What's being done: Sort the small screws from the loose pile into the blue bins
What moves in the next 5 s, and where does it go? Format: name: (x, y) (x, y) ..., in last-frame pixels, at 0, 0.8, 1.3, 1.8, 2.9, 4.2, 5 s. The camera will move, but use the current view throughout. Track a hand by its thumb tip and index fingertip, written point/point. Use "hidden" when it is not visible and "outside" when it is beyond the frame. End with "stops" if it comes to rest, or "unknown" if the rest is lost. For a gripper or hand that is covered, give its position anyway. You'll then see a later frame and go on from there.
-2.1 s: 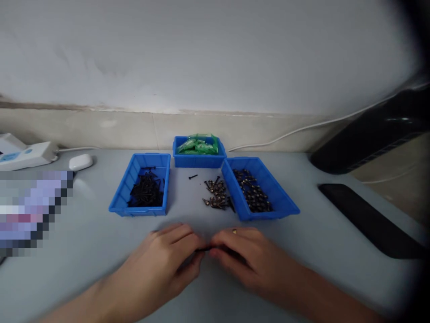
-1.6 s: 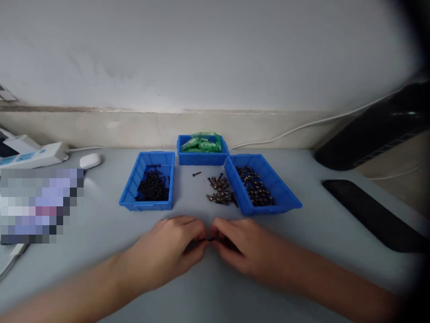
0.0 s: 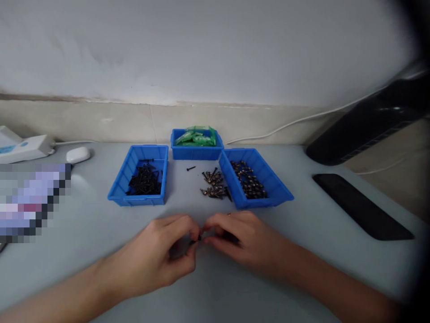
black screw: (198, 240) (201, 234) (201, 231) (201, 232) (205, 240) (206, 233) (204, 235)
left hand: (187, 248)/(195, 249) (196, 240)/(194, 245) (196, 236)/(200, 233) (192, 239)/(191, 243) (199, 242)/(196, 248) (194, 233)/(196, 237) (198, 234)/(199, 236)
right hand: (208, 242)/(207, 238) (210, 234)/(208, 238) (211, 234)/(210, 238) (212, 234)/(209, 239) (213, 243)/(215, 249) (217, 242)/(215, 243) (208, 241)/(206, 247)

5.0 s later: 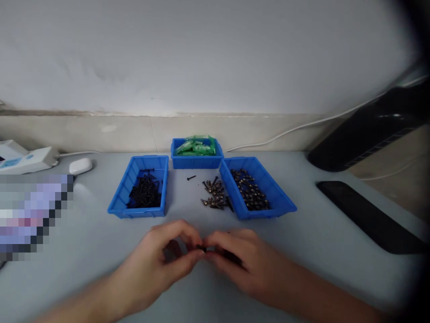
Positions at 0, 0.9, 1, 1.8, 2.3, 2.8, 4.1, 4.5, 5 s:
black screw: (204, 249) (199, 249) (202, 244) (203, 247) (201, 244) (202, 243) (207, 256) (206, 259) hidden
left hand: (197, 249)/(199, 251) (199, 257)/(195, 259) (197, 254)/(194, 256) (196, 251)/(205, 249) (193, 250)/(197, 254) (194, 249)/(201, 249) (199, 263)/(202, 265) (194, 258)/(194, 266) (150, 194)/(147, 192)
right hand: (208, 256)/(206, 262) (207, 252)/(209, 258) (209, 250)/(207, 252) (206, 252)/(210, 261) (209, 250)/(209, 255) (208, 251)/(213, 260) (207, 257)/(211, 266) (214, 268)/(205, 262) (213, 237)/(200, 218)

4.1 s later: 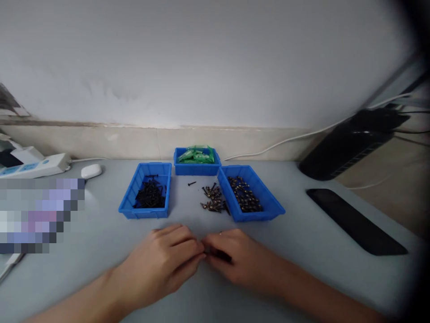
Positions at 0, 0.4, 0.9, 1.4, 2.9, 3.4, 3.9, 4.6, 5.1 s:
left hand: (199, 256)/(202, 260) (195, 255)/(195, 262) (157, 196)/(154, 195) (174, 215)/(167, 223) (193, 247)/(188, 258) (197, 254)/(202, 248) (194, 254)/(202, 253) (198, 256)/(200, 251) (197, 258)/(196, 258)
right hand: (206, 255)/(210, 263) (212, 262)/(205, 256) (212, 238)/(200, 221) (223, 229)/(206, 221) (206, 253)/(199, 243) (206, 246)/(201, 252) (204, 251)/(204, 255) (206, 253)/(206, 259) (214, 252)/(208, 258)

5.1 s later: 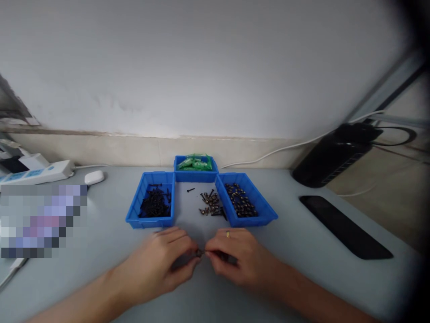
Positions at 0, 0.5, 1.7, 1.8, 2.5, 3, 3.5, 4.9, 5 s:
left hand: (195, 260)/(195, 261) (190, 258)/(190, 269) (192, 258)/(192, 263) (194, 259)/(191, 265) (195, 251)/(196, 252) (196, 261)/(202, 256) (200, 253)/(195, 257) (192, 248)/(193, 257) (191, 249)/(192, 257)
right hand: (211, 254)/(206, 260) (207, 257)/(202, 256) (206, 252)/(202, 255) (206, 254)/(200, 255) (206, 248)/(202, 253) (204, 252)/(207, 265) (207, 251)/(208, 254) (205, 248)/(206, 257) (202, 250)/(206, 257)

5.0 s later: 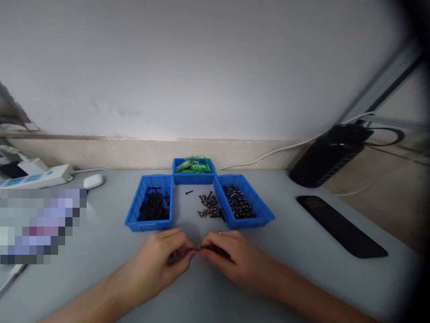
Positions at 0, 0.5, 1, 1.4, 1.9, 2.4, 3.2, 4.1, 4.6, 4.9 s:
brass-headed screw: (198, 250) (197, 250) (199, 249) (198, 249) (198, 251) (197, 247) (200, 260) (197, 248) (198, 256) (198, 254)
left hand: (189, 251)/(190, 259) (184, 254)/(184, 262) (190, 253)/(191, 259) (186, 252)/(186, 261) (189, 254)/(188, 260) (187, 251)/(185, 261) (191, 265)/(194, 274) (190, 254)/(188, 268) (191, 258)/(186, 269) (192, 254)/(191, 266)
right hand: (200, 252)/(204, 259) (199, 264)/(201, 253) (205, 255)/(203, 254) (201, 257)/(198, 249) (203, 252)/(201, 252) (199, 253)/(198, 252) (196, 268)/(199, 267) (203, 257)/(198, 246) (204, 263)/(196, 259) (205, 259)/(200, 256)

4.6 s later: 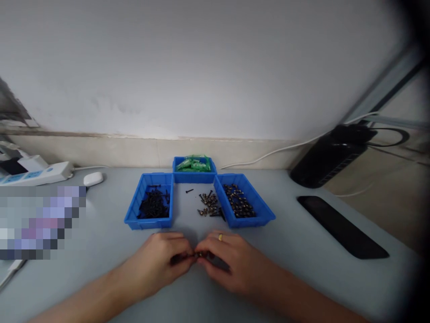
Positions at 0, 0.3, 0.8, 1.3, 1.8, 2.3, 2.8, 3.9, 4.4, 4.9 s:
black screw: hidden hidden hidden hidden hidden hidden (225, 238) (194, 254) (199, 253) (198, 249)
left hand: (191, 256)/(185, 267) (192, 253)/(191, 264) (194, 255)/(194, 261) (193, 251)/(191, 261) (194, 255)/(196, 260) (191, 253)/(192, 263) (189, 253)/(191, 258) (192, 256)/(189, 263) (195, 257)/(196, 258) (193, 254)/(195, 257)
right hand: (203, 262)/(195, 258) (205, 258)/(200, 255) (198, 258)/(202, 257) (202, 255)/(196, 249) (204, 258)/(201, 255) (204, 260)/(200, 254) (229, 203)/(227, 194) (204, 255)/(199, 256) (202, 255)/(204, 260) (204, 249)/(203, 253)

